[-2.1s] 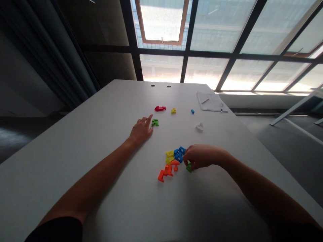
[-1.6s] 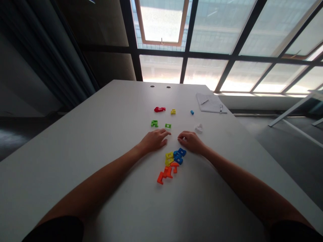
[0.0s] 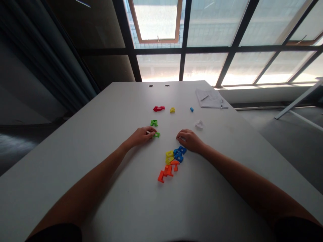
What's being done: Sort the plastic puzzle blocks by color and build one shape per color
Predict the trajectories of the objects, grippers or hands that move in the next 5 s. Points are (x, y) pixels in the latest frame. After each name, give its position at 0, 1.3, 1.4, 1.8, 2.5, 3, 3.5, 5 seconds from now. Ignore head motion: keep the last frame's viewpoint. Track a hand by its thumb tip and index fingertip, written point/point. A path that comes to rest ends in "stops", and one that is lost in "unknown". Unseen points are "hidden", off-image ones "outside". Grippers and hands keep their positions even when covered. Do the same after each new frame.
green puzzle block: (157, 135) (151, 127) stops
blue puzzle block: (182, 150) (182, 150) (182, 150) (182, 150) (177, 129) (177, 125) (189, 110) (190, 110)
narrow blue puzzle block: (176, 152) (176, 152) (176, 152) (176, 152) (176, 152) (176, 152) (176, 152) (179, 121)
left hand: (155, 133)/(156, 133) (150, 131)/(153, 126) (150, 131)/(152, 126) (155, 137)/(156, 137) stops
right hand: (178, 139)/(176, 140) (178, 139)/(176, 140) (178, 139)/(176, 140) (182, 146)/(178, 144) (181, 135)/(178, 132) (178, 136)/(177, 127) (183, 117)/(187, 116) (183, 122)/(183, 124)

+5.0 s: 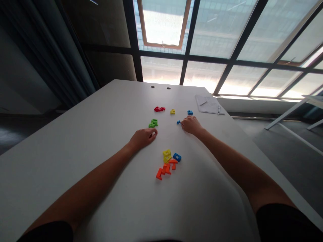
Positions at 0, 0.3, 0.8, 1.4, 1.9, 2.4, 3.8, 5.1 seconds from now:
narrow blue puzzle block: (179, 122) (183, 118) (187, 116) (189, 115) (189, 114) (189, 115) (189, 114) hidden
blue slotted puzzle block: (177, 157) (177, 157) (177, 157) (177, 157) (177, 157) (177, 157) (180, 124) (190, 115)
right hand: (183, 125)/(182, 126) (186, 119)/(185, 119) (190, 116)/(190, 116) (192, 115)/(192, 115) (192, 115)/(194, 110) (191, 115)/(191, 112) (183, 124)/(181, 124) (191, 116)/(189, 113)

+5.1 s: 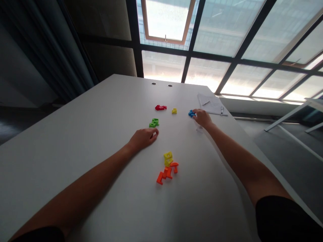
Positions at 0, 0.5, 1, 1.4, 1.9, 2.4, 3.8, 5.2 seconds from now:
yellow slotted puzzle block: (168, 155) (167, 155) (176, 126) (181, 113) (179, 111) stops
yellow notched puzzle block: (168, 162) (168, 162) (168, 162) (168, 162) (168, 162) (168, 162) (178, 131) (181, 112)
right hand: (194, 116)/(191, 112) (175, 156)/(168, 157) (179, 127)/(176, 126) (182, 115)/(182, 112) (181, 112)/(179, 110) (180, 115)/(176, 113) (179, 132)/(178, 133) (184, 114)/(181, 107)

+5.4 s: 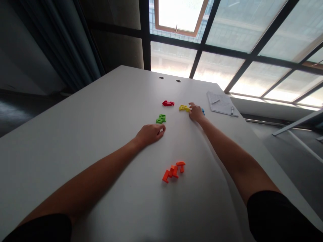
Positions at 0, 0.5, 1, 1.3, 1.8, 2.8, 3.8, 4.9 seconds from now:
orange T-shaped block: (181, 165) (181, 165) (180, 165) (187, 143) (184, 122) stops
orange puzzle block: (175, 172) (175, 172) (175, 172) (175, 172) (175, 172) (182, 145) (183, 125) (183, 124)
right hand: (191, 111)/(188, 104) (190, 112)/(188, 105) (184, 166)/(179, 166) (189, 143)/(185, 144) (187, 124)/(182, 119) (185, 149)/(182, 148) (188, 126)/(185, 121) (185, 129)/(181, 122)

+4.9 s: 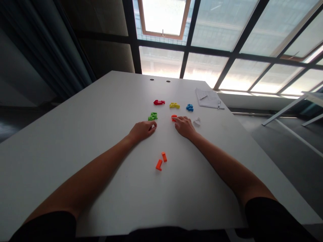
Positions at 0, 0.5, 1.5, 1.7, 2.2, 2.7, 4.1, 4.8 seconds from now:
small orange puzzle block: (164, 157) (164, 157) (178, 126) (177, 124) (178, 120) stops
orange L-shaped block: (159, 165) (159, 165) (159, 165) (159, 165) (159, 165) (159, 165) (159, 165) (157, 159)
left hand: (155, 128)/(155, 128) (155, 128)/(155, 128) (155, 128)/(155, 128) (155, 128)/(155, 129) (155, 128)/(155, 128) (171, 124)/(171, 118) (172, 123)/(174, 113) (157, 135)/(159, 132)
right hand: (176, 124)/(172, 118) (164, 143)/(162, 142) (179, 124)/(179, 123) (179, 125)/(178, 124) (179, 123)/(178, 121) (179, 123)/(177, 120) (178, 123)/(176, 119) (160, 157)/(157, 158)

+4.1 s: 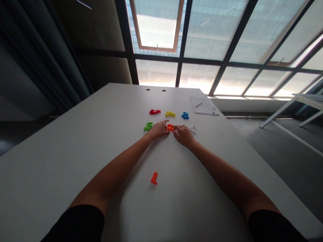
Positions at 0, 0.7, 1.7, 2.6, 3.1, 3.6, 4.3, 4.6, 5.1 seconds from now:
orange L-shaped block: (154, 178) (153, 171) (165, 137) (166, 138) (166, 137) (167, 137) (171, 137) (166, 137) (164, 138)
left hand: (168, 132)/(170, 122) (153, 145)/(155, 143) (153, 144)/(156, 141) (165, 140)/(165, 137) (164, 139)/(166, 137) (166, 140)/(168, 137) (169, 141)/(172, 137) (169, 139)/(167, 137) (168, 139)/(169, 138)
right hand: (174, 131)/(172, 128) (156, 169)/(153, 170) (168, 137)/(166, 138) (169, 137)/(169, 138) (175, 131)/(173, 131) (178, 130)/(175, 128) stops

